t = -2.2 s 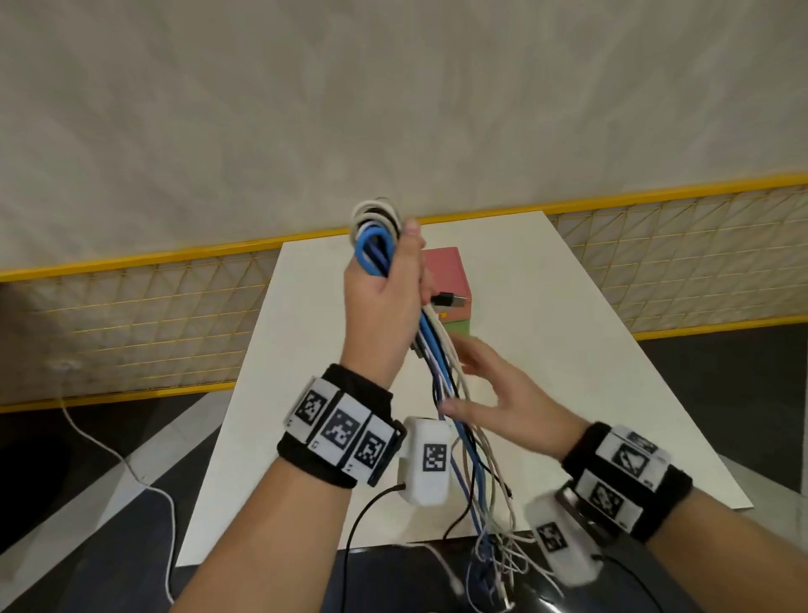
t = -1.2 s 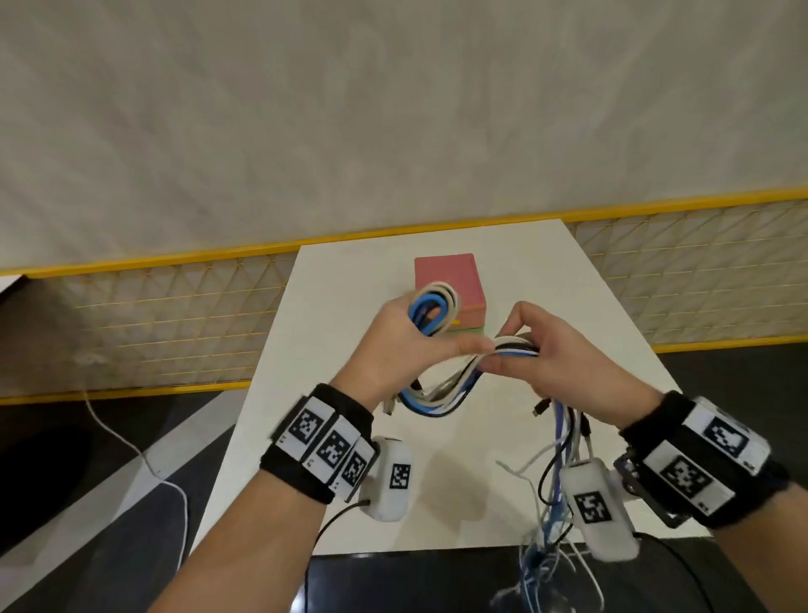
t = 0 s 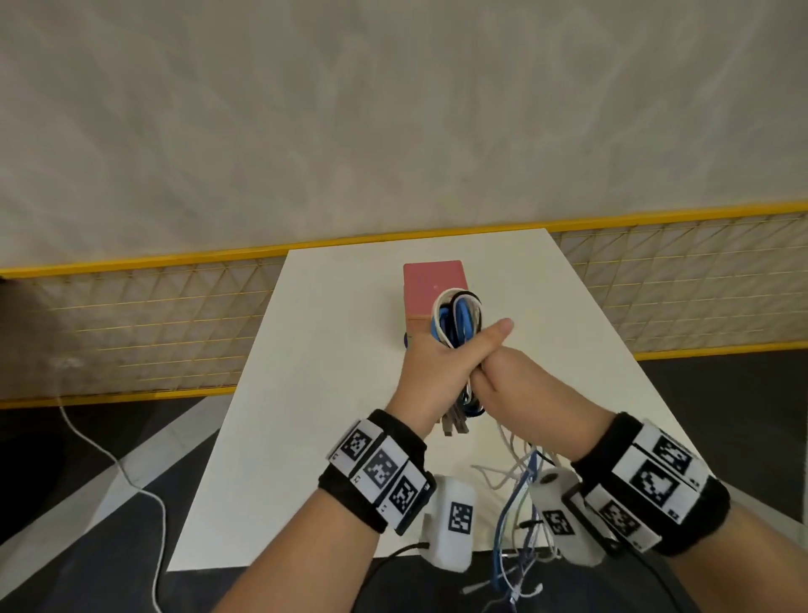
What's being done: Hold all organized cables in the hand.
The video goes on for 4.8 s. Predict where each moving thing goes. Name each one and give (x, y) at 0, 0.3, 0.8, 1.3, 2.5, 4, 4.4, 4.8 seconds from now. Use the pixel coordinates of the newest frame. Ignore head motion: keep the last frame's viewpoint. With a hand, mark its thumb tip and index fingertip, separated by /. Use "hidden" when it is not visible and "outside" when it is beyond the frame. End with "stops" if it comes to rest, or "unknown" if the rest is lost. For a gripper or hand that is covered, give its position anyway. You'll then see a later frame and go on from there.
bundle of blue, white and black cables: (457, 354) (432, 336) (415, 313) (365, 280) (386, 292) (447, 350) (445, 362) (436, 344)
left hand: (511, 322)/(483, 341) (448, 301)/(455, 312) (436, 267)/(427, 282) (385, 228)/(381, 245) (403, 235)/(391, 248) (462, 328)/(446, 313) (467, 326)/(453, 323) (468, 324)/(447, 314)
right hand: (474, 367)/(473, 387) (465, 373)/(485, 332) (452, 431)/(451, 396) (479, 442)/(472, 462) (396, 394)/(394, 372) (472, 346)/(475, 366) (458, 357)/(459, 363) (458, 371)/(442, 336)

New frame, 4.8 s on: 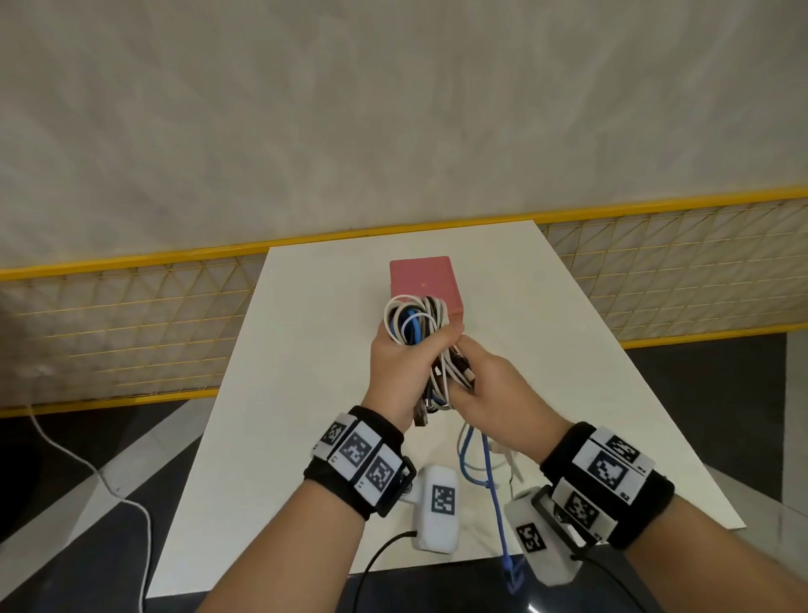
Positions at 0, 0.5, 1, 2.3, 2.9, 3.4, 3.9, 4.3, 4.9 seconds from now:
bundle of blue, white and black cables: (427, 351) (396, 310) (385, 298) (439, 376) (425, 354) (439, 347) (434, 344) (385, 328) (431, 369)
left hand: (460, 330)/(437, 318) (419, 292)/(392, 272) (410, 282)/(384, 263) (475, 388)/(464, 321) (445, 351)/(434, 317) (481, 356)/(443, 290) (464, 333)/(450, 316) (410, 320)/(403, 309) (449, 373)/(433, 333)
right hand: (450, 380)/(432, 343) (459, 399)/(457, 366) (416, 404)/(408, 412) (451, 361)/(455, 328) (467, 340)/(463, 341) (462, 328)/(429, 330) (450, 335)/(440, 300) (486, 396)/(482, 404) (454, 361)/(437, 308)

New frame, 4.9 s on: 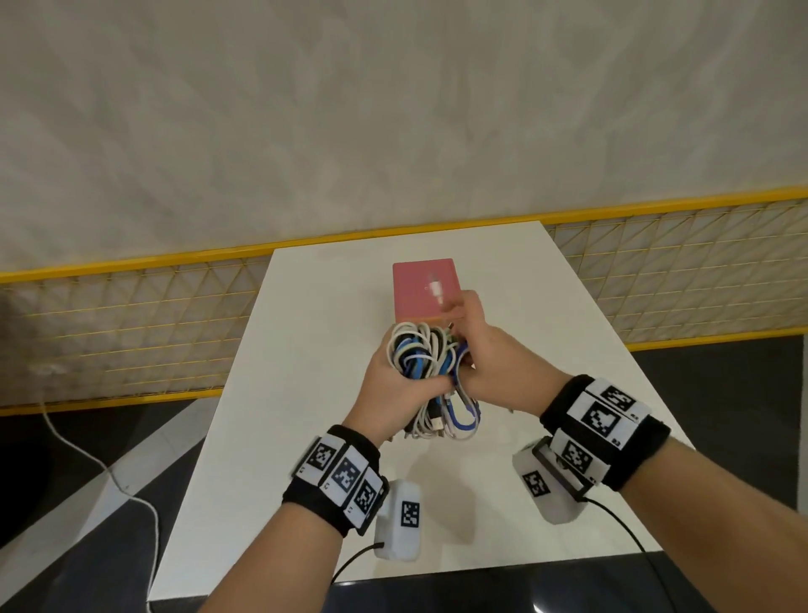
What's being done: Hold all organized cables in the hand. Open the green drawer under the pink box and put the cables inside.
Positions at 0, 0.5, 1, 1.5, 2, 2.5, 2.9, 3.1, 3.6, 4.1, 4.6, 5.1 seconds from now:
bundle of blue, white and black cables: (431, 377) (441, 387) (423, 374) (422, 371) (412, 392) (405, 385) (390, 390) (381, 395) (376, 392) (422, 361) (438, 371) (438, 366)
left hand: (449, 381)/(433, 339) (465, 359)/(471, 354) (439, 356)/(436, 354) (440, 367)/(421, 333) (425, 384)/(415, 353) (423, 372)/(402, 341) (405, 383)/(390, 350) (396, 395)/(383, 356) (395, 387)/(382, 352) (444, 361)/(426, 317) (458, 372)/(439, 334) (462, 361)/(432, 325)
right hand: (454, 368)/(436, 315) (460, 359)/(461, 281) (472, 362)/(466, 358) (458, 355)/(434, 354) (434, 374)/(414, 361) (430, 336)/(407, 354) (450, 317)/(400, 356) (456, 311)/(400, 368) (399, 381)/(392, 367) (445, 348)/(433, 346) (453, 354)/(427, 336) (448, 350)/(429, 340)

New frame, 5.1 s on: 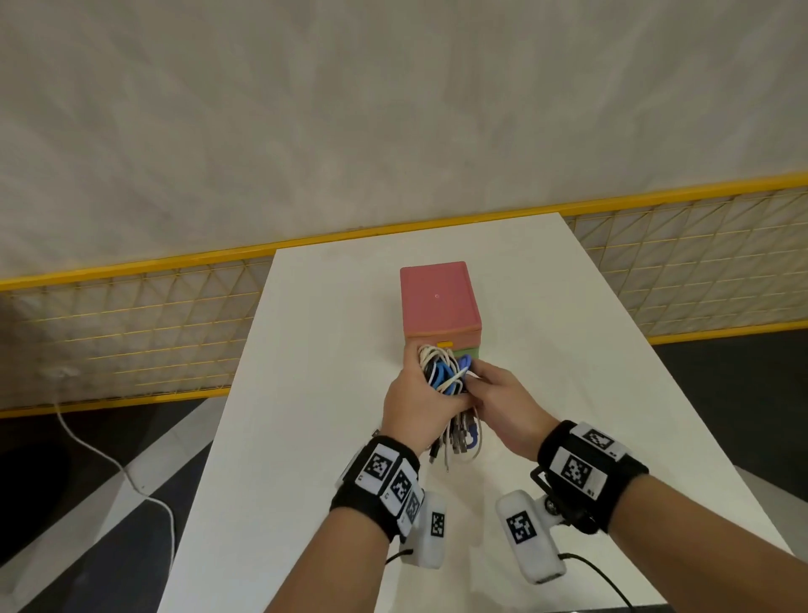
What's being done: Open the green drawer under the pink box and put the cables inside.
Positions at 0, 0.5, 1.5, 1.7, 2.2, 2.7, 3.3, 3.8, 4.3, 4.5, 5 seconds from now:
bundle of blue, white and black cables: (451, 396) (418, 391) (425, 357) (427, 368) (453, 381) (465, 398) (454, 386) (465, 386) (452, 389) (453, 388) (459, 372)
green drawer: (467, 354) (467, 354) (458, 369) (452, 358) stops
left hand: (479, 391)/(444, 349) (436, 388)/(417, 352) (437, 351)/(430, 331) (441, 361)/(432, 350) (464, 378)/(446, 375) (456, 370)/(451, 382) (457, 368)/(445, 375) (451, 364)/(439, 372) (460, 372)/(447, 383) (466, 369)/(435, 376) (454, 365)/(422, 361)
right hand: (462, 376)/(440, 365) (462, 390)/(444, 377) (457, 410)/(471, 393) (469, 408)/(488, 393) (468, 402)/(476, 366) (482, 401)/(459, 350) (470, 405)/(459, 351) (476, 405)/(467, 347) (472, 415)/(459, 360) (458, 406)/(454, 360) (461, 417)/(460, 368)

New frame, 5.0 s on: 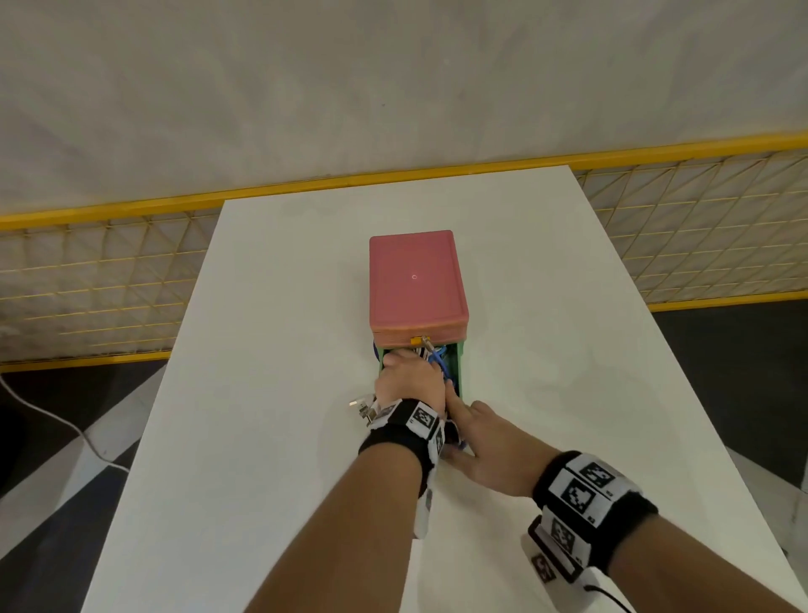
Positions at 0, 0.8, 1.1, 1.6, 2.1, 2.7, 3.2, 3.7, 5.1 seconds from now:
bundle of blue, white and black cables: (437, 377) (433, 380) (437, 382) (428, 394) (426, 394) (434, 371) (429, 381) (437, 379) (435, 378)
left hand: (432, 363)/(394, 356) (455, 404)/(404, 389) (468, 421)/(417, 394) (438, 387)/(394, 348) (440, 396)/(395, 350) (446, 366)/(392, 350) (457, 391)/(403, 341) (440, 374)/(396, 345) (441, 386)/(398, 344)
right hand: (436, 443)/(439, 376) (439, 417)/(437, 373) (455, 343)/(478, 319) (431, 441)/(422, 382) (449, 441)/(431, 414) (445, 460)/(431, 434) (442, 418)/(432, 411) (452, 419)/(441, 396) (449, 377)/(445, 385)

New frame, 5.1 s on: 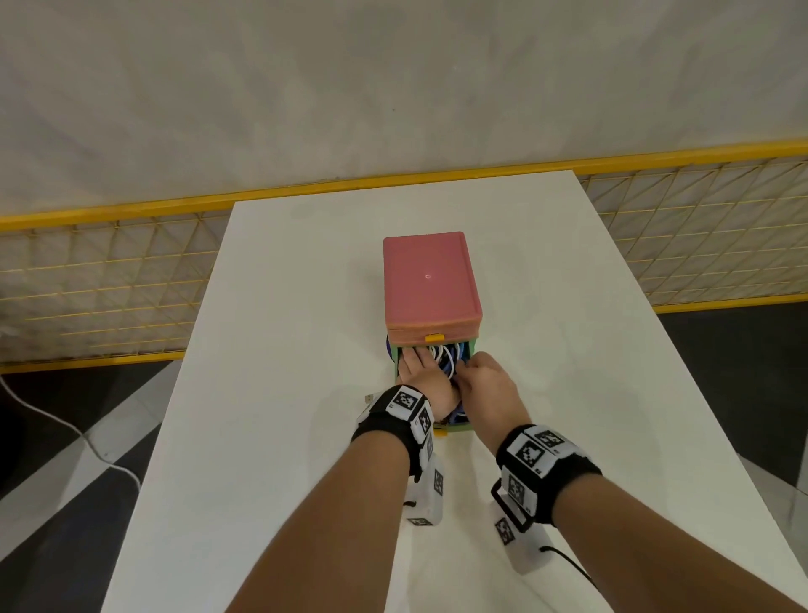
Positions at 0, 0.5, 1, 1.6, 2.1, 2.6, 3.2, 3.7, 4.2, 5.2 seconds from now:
bundle of blue, white and black cables: (449, 375) (441, 362) (430, 383) (435, 383) (432, 378) (439, 379) (443, 366) (435, 371) (446, 372) (443, 371)
left hand: (455, 383)/(412, 342) (448, 369)/(413, 340) (410, 388)/(398, 359) (432, 390)/(411, 364) (425, 381)/(421, 368) (418, 445)/(431, 387) (427, 422)/(422, 384) (411, 393)/(422, 351) (419, 382)/(419, 343) (416, 387)/(424, 344)
right hand: (463, 374)/(460, 382) (466, 411)/(446, 353) (475, 448)/(460, 399) (486, 459)/(469, 412) (439, 386)/(436, 345) (451, 383)/(442, 357) (468, 406)/(447, 374) (456, 387)/(446, 344) (455, 387)/(468, 344) (489, 420)/(465, 395)

